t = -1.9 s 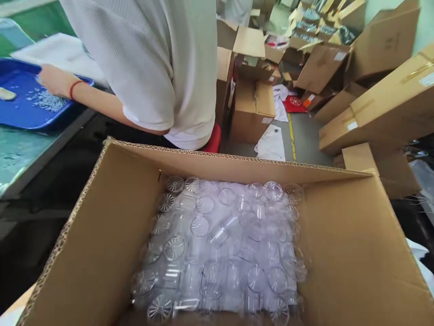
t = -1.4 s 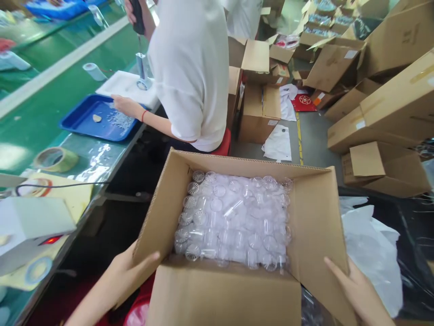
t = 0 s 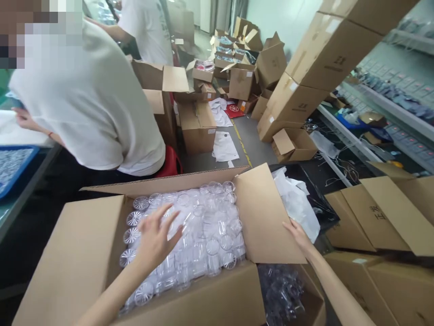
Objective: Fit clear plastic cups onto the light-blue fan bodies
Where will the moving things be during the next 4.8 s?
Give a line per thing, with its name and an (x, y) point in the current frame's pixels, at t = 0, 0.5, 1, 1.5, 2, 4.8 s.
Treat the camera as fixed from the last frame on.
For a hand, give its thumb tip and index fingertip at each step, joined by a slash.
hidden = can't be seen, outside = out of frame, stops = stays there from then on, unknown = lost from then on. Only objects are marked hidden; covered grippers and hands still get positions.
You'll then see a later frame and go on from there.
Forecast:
cardboard box of clear cups: (180, 249) (188, 253) (167, 247) (164, 251) (177, 240) (175, 251)
left hand: (177, 222)/(177, 209) (226, 181)/(222, 182) (188, 191)/(182, 194) (205, 162)/(200, 162) (207, 208)/(208, 191) outside
right hand: (281, 220)/(277, 217) (281, 230)/(276, 230) (248, 225)/(248, 223) (231, 226)/(237, 217) (232, 217)/(236, 212) (187, 191)/(193, 192)

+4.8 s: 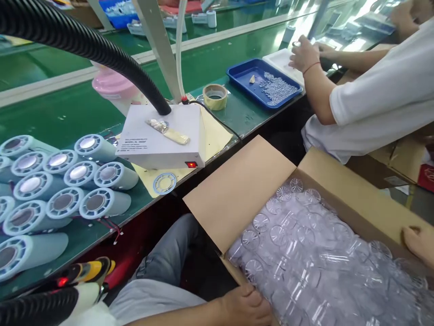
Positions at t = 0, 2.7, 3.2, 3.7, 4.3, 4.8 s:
light-blue fan body: (28, 252) (28, 252) (73, 261) outside outside outside
left hand: (264, 320)/(259, 317) outside (64, 282)/(58, 256) outside outside outside

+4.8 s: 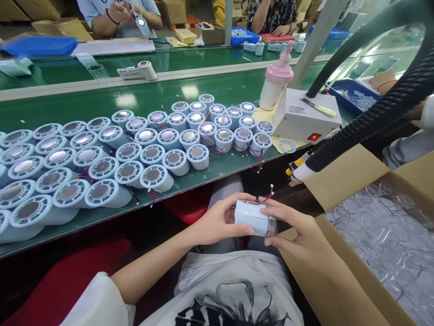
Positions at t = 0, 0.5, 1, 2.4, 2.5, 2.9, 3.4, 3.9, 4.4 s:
light-blue fan body: (251, 217) (253, 223) (256, 218) (254, 223) (254, 223) (255, 224) (255, 226) (253, 222) (256, 223)
left hand: (255, 234)/(257, 201) (253, 254)/(261, 204) (254, 245)/(260, 195) (248, 255)/(263, 206) (247, 256)/(264, 207) (245, 255)/(263, 208) (246, 257)/(266, 213) (252, 248)/(259, 200) (247, 250)/(262, 198)
right hand: (263, 238)/(258, 213) (265, 244)/(264, 216) (269, 238)/(269, 212) (270, 243)/(268, 213) (273, 239)/(268, 212) (278, 217)/(267, 217) (274, 203)/(257, 228) (270, 224)/(268, 207) (266, 245)/(263, 208)

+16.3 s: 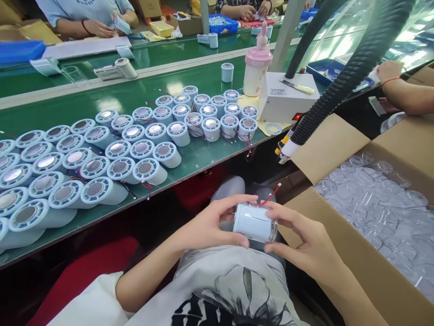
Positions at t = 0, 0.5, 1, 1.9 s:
light-blue fan body: (253, 223) (262, 223) (255, 228) (257, 222)
clear plastic cup: (261, 225) (272, 226) (264, 231) (267, 225)
left hand: (253, 251)/(259, 199) (258, 253)/(272, 200) (249, 262)/(264, 206) (252, 251)/(266, 204)
right hand: (265, 245)/(266, 216) (275, 246)/(275, 213) (274, 237)/(267, 216) (279, 203)/(256, 241)

